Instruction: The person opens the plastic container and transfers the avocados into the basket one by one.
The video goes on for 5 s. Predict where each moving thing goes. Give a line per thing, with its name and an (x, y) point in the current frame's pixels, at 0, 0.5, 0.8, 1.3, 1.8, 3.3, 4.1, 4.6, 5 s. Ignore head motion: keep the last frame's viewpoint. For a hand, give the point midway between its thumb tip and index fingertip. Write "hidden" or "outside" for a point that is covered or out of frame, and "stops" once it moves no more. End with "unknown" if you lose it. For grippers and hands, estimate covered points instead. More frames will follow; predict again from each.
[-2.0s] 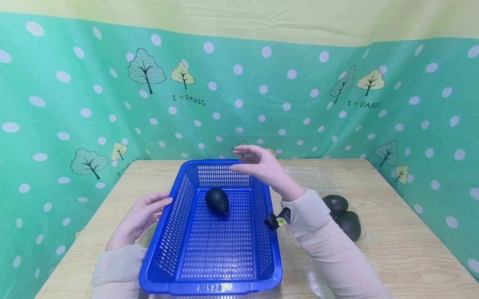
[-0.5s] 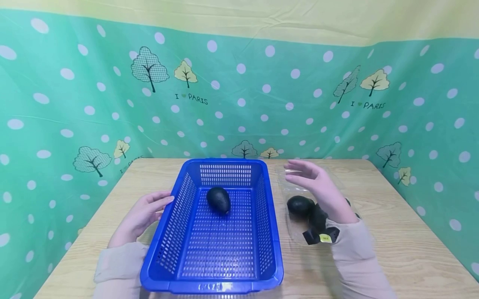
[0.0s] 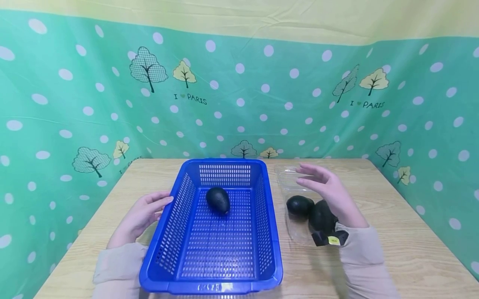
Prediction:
dark green avocado: (322, 217) (322, 217) (322, 217) (322, 217) (322, 217) (319, 217) (320, 213) (320, 209) (319, 207)
right hand: (297, 172) (307, 180) (309, 185) (312, 194) (312, 201) (312, 223) (310, 219) (311, 213) (309, 209)

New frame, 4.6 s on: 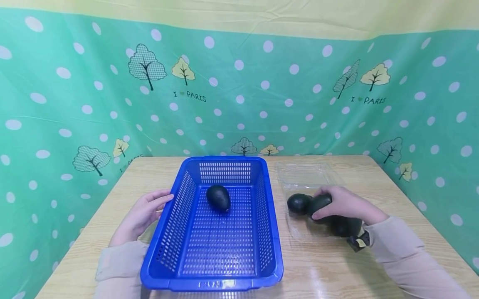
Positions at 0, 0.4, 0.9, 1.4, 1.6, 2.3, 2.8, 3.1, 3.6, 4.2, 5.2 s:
dark green avocado: (320, 207) (319, 205) (317, 197) (314, 190) (313, 186) (303, 180) (292, 177) (284, 175) (265, 173) (243, 175) (213, 185)
right hand: (312, 211) (310, 206) (306, 194) (306, 185) (305, 182) (296, 175) (284, 172) (275, 171) (255, 169) (233, 173) (202, 184)

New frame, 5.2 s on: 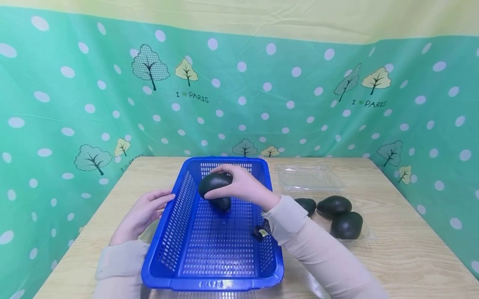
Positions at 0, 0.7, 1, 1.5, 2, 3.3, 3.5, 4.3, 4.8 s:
dark green avocado: (216, 185) (206, 194) (203, 198) (202, 204) (202, 209) (203, 219) (203, 220) (206, 221) (210, 222)
right hand: (204, 184) (193, 195) (190, 201) (190, 208) (190, 212) unknown

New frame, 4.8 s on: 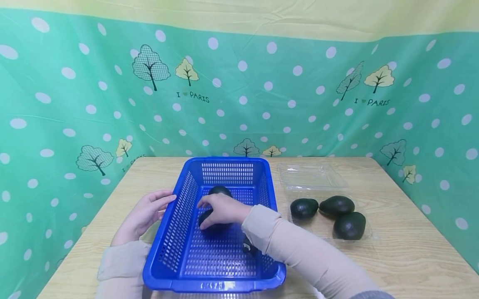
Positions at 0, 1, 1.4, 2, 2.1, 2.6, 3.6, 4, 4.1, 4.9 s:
right hand: (194, 219) (193, 200) (196, 194) (205, 185) (208, 183) (224, 176) (254, 178) (265, 179) (268, 180) (283, 182)

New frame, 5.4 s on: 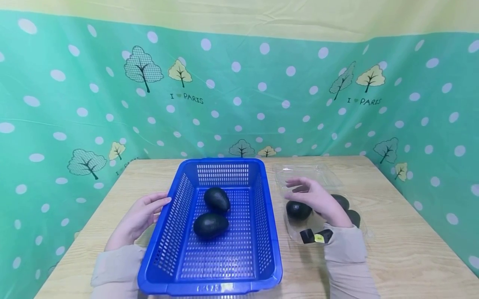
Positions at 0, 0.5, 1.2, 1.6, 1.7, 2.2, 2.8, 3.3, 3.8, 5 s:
dark green avocado: (299, 209) (299, 209) (300, 207) (300, 208) (300, 207) (299, 207) (299, 208) (298, 208) (299, 202) (298, 190)
right hand: (284, 190) (290, 197) (291, 206) (290, 209) (290, 210) (291, 212) (292, 213) (290, 210) (290, 200) (290, 181)

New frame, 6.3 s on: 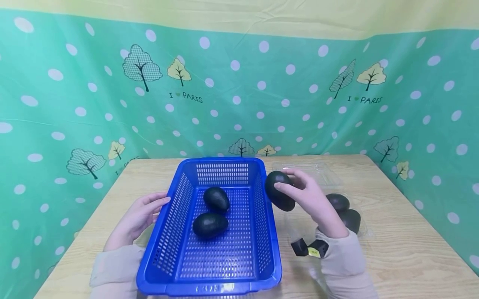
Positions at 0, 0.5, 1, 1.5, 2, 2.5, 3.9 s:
dark green avocado: (281, 190) (272, 196) (263, 202) (251, 209) (238, 210) (229, 213) (204, 233)
right hand: (277, 178) (267, 185) (258, 191) (243, 200) (227, 200) (214, 210) (191, 240)

